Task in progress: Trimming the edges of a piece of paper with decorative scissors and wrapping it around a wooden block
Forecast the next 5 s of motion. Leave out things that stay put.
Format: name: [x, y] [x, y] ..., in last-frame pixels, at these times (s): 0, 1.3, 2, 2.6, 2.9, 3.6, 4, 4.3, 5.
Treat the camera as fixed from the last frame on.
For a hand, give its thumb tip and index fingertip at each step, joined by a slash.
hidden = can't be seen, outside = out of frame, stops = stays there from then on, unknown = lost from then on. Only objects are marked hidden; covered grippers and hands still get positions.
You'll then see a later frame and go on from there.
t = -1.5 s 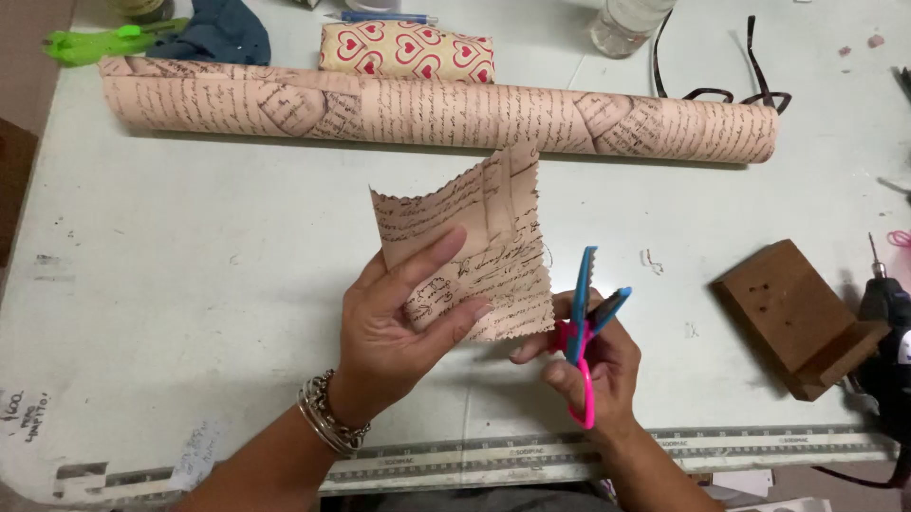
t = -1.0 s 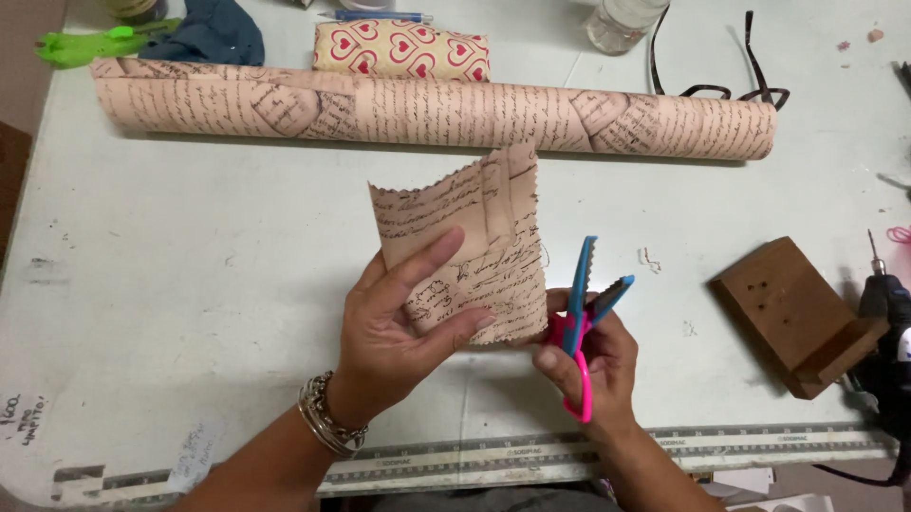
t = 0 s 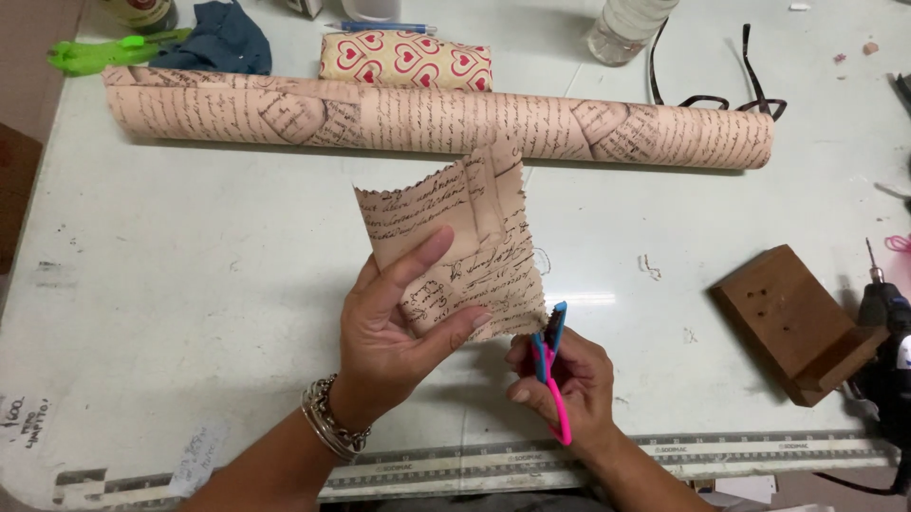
piece of script-printed paper: [461, 250] [467, 254] [480, 261] stops
pink and blue decorative scissors: [548, 361] [549, 357] [551, 366] [552, 359] [554, 357] [553, 361] [554, 361] [551, 360] [583, 327]
left hand: [482, 313]/[444, 237] [480, 318]/[453, 240] [485, 322]/[467, 249] [484, 323]/[466, 252] [487, 327]/[466, 254] [489, 327]/[466, 249] [487, 325]/[466, 248] [488, 325]/[467, 249] [477, 315]/[459, 247]
right hand: [513, 387]/[514, 360] [499, 383]/[516, 373] [518, 401]/[513, 370] [517, 389]/[515, 363] [510, 383]/[516, 362] [515, 392]/[514, 369] [517, 387]/[516, 368] [507, 383]/[516, 373] [550, 343]/[551, 331]

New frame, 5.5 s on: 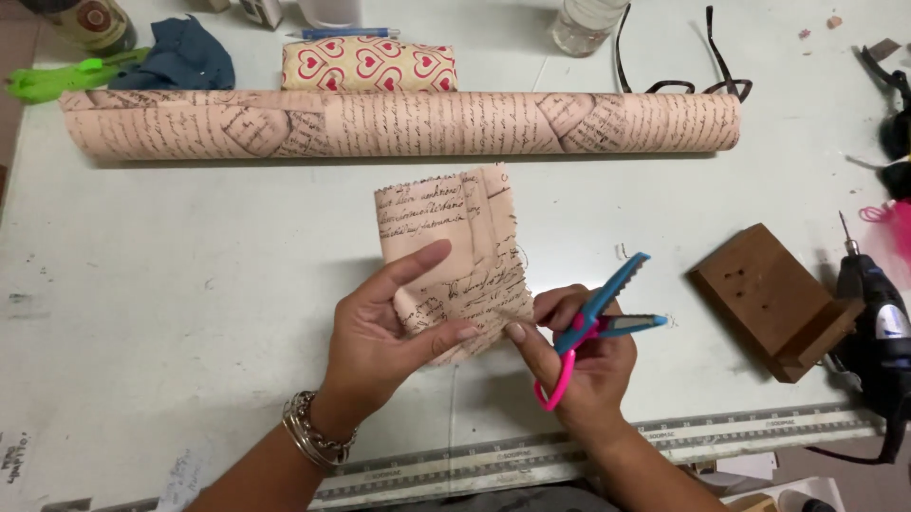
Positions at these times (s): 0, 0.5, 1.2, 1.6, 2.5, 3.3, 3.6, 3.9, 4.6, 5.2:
piece of script-printed paper: [455, 262] [471, 309] [485, 364] [484, 371] [473, 355] [474, 360] [474, 358] [472, 360] [472, 376] [470, 377]
pink and blue decorative scissors: [585, 327] [576, 332] [573, 332] [591, 331] [583, 309] [591, 316] [575, 349] [568, 382] [539, 371] [538, 368]
left hand: [470, 332]/[446, 248] [484, 348]/[465, 293] [489, 347]/[472, 355] [494, 360]/[487, 346] [478, 327]/[491, 323] [477, 328]/[488, 317] [477, 328]/[486, 326] [478, 330]/[488, 322] [483, 343]/[494, 340] [483, 343]/[490, 345]
right hand: [514, 328]/[556, 331] [508, 334]/[551, 338] [519, 346]/[546, 334] [519, 339]/[562, 335] [513, 336]/[552, 326] [533, 330]/[555, 292] [541, 381]/[556, 340] [544, 406]/[554, 406] [512, 392]/[506, 373] [513, 384]/[513, 380]

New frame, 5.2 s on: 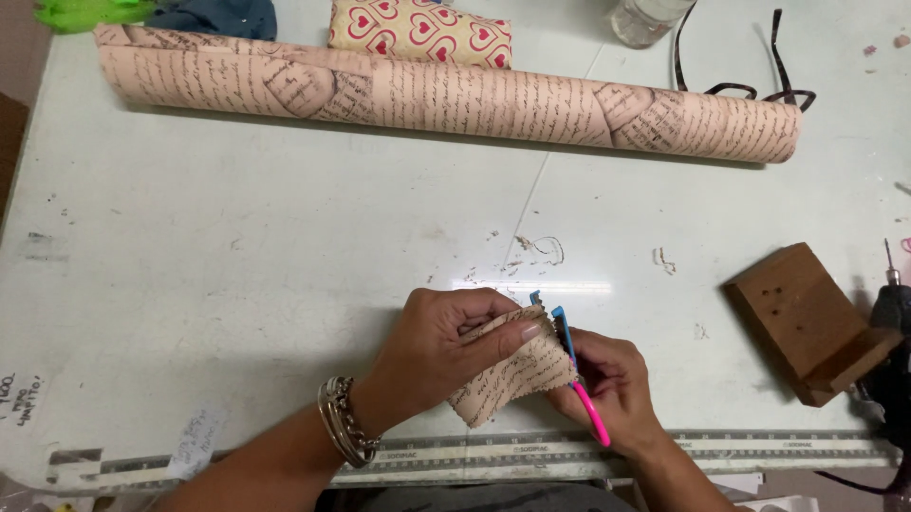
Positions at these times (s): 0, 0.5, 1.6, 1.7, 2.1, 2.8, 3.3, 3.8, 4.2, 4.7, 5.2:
piece of script-printed paper: [512, 366] [508, 369] [507, 383] [506, 383] [507, 388] [508, 393] [512, 371] [503, 311] [538, 323] [493, 354] [371, 366]
pink and blue decorative scissors: [572, 363] [569, 364] [566, 368] [565, 368] [563, 366] [561, 370] [635, 306] [626, 239] stops
wooden block stand: [811, 323] [811, 323] [811, 323] [811, 323] [811, 323] [811, 323] [811, 323] [811, 323] [811, 323] [811, 323] [770, 341]
left hand: [531, 332]/[534, 335] [531, 332]/[532, 341] [534, 347]/[544, 348] [535, 347]/[541, 353] [538, 352]/[529, 372] [538, 357]/[543, 365] [527, 327]/[536, 333] [454, 346]/[475, 257] [552, 350]/[537, 255] [481, 314]/[466, 297] outside
right hand: [546, 376]/[545, 372] [550, 380]/[571, 385] [537, 382]/[541, 376] [531, 382]/[533, 373] [528, 369]/[532, 379] [525, 388]/[530, 377] [595, 329]/[659, 292] [644, 236]/[633, 206] [579, 309]/[578, 306] [689, 307]/[796, 225] [828, 358]/[787, 286]

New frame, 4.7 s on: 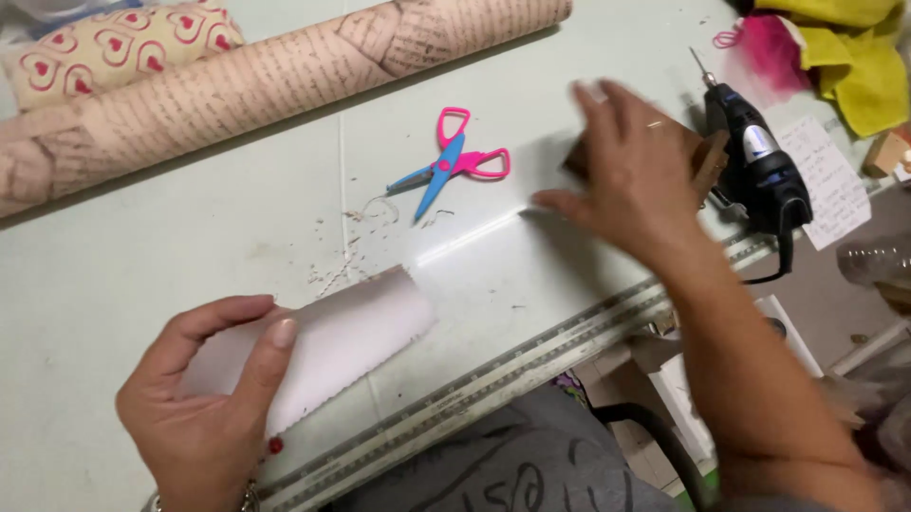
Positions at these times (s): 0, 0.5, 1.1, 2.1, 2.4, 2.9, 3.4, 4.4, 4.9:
piece of script-printed paper: [320, 353] [144, 442] [390, 376] [384, 355] [394, 339] [387, 337] [384, 339] [356, 297] [319, 304]
wooden block stand: [669, 159] [594, 204] [433, 339] [409, 345] stops
left hand: [282, 322]/[264, 311] outside [432, 435]/[431, 404] [434, 410]/[444, 394] [435, 417]/[436, 404] [398, 418]/[395, 413] [400, 419]/[399, 412] [362, 325]/[342, 293] [331, 322]/[310, 293]
right hand: [535, 204]/[580, 81] [596, 211]/[568, 151] [458, 273]/[455, 283] [381, 321]/[379, 275] [364, 294]/[372, 284] [354, 294]/[356, 282] [350, 296]/[357, 285] [408, 301]/[391, 238] [358, 274]/[367, 274]

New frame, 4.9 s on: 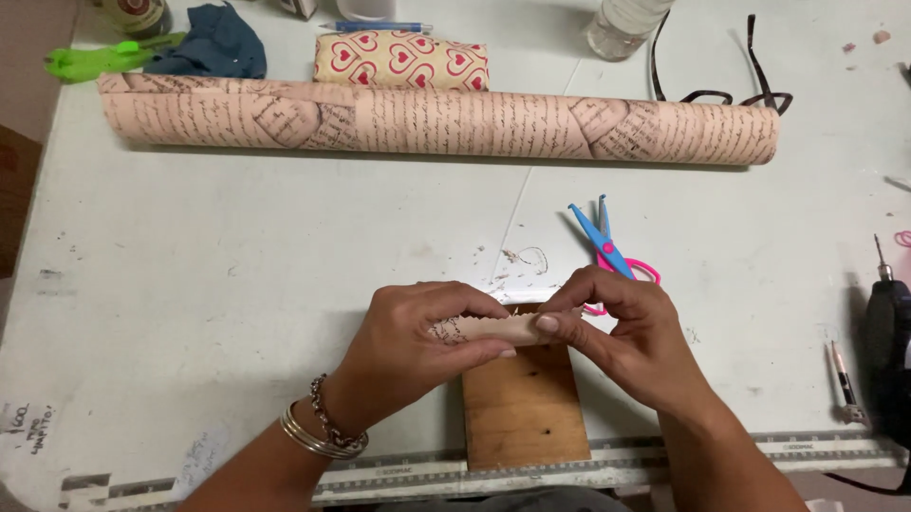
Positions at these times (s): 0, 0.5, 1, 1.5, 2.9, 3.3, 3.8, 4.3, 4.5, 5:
piece of script-printed paper: [501, 330] [478, 289] [455, 263] [458, 268] [456, 281] [459, 284] [459, 285] [458, 284] stops
pink and blue decorative scissors: [608, 249] [608, 249] [608, 249] [608, 249] [574, 329] [578, 338] [578, 338] [577, 337] stops
left hand: [510, 351]/[502, 319] [531, 339]/[523, 290] [499, 303]/[480, 258] [496, 292]/[505, 285] [505, 328]/[504, 282] [507, 327]/[500, 282] [506, 328]/[500, 281] [505, 326]/[503, 277] stops
right hand: [543, 320]/[545, 322] [571, 299]/[580, 300] [619, 262]/[588, 278] [565, 291]/[559, 289] [542, 352]/[553, 344] [544, 359]/[544, 344] [541, 359]/[534, 342] [542, 357]/[537, 335] [540, 356]/[537, 338] [536, 350]/[538, 337]

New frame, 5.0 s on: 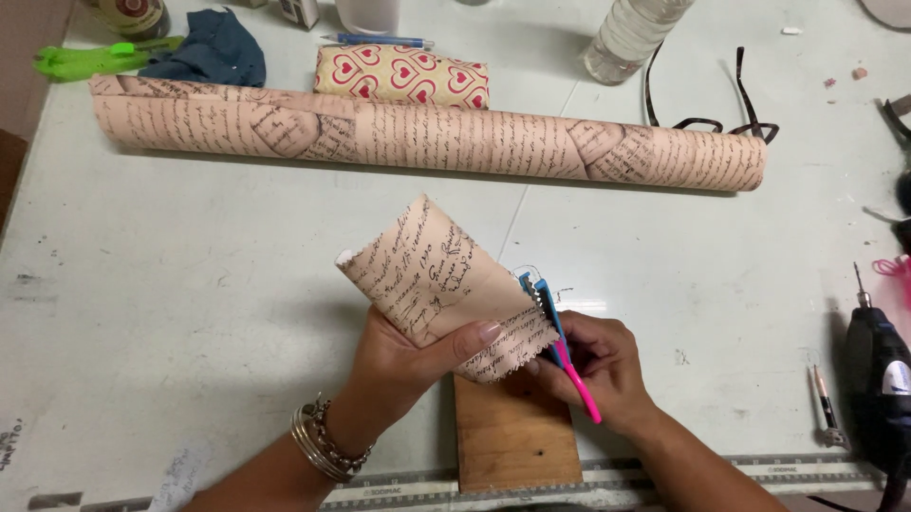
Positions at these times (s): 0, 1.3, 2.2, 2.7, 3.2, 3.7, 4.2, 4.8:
piece of script-printed paper: [444, 292] [510, 307] [504, 350] [485, 286] [426, 246] [449, 219] [394, 195] [393, 209]
pink and blue decorative scissors: [559, 346] [623, 298] [643, 291] [622, 253] [575, 277] [538, 294] [485, 329] [480, 336]
left hand: [493, 335]/[492, 285] [491, 325]/[492, 269] [491, 325]/[491, 327] [520, 398]/[523, 273] [464, 311]/[481, 272] [475, 306]/[479, 268] [445, 286]/[440, 277] [450, 292]/[439, 251]
right hand: [525, 362]/[527, 349] [555, 320]/[594, 310] [568, 340]/[605, 296] [558, 267]/[593, 263] [502, 310]/[544, 285] [476, 327]/[505, 307] [459, 374]/[450, 316] [444, 372]/[456, 360]

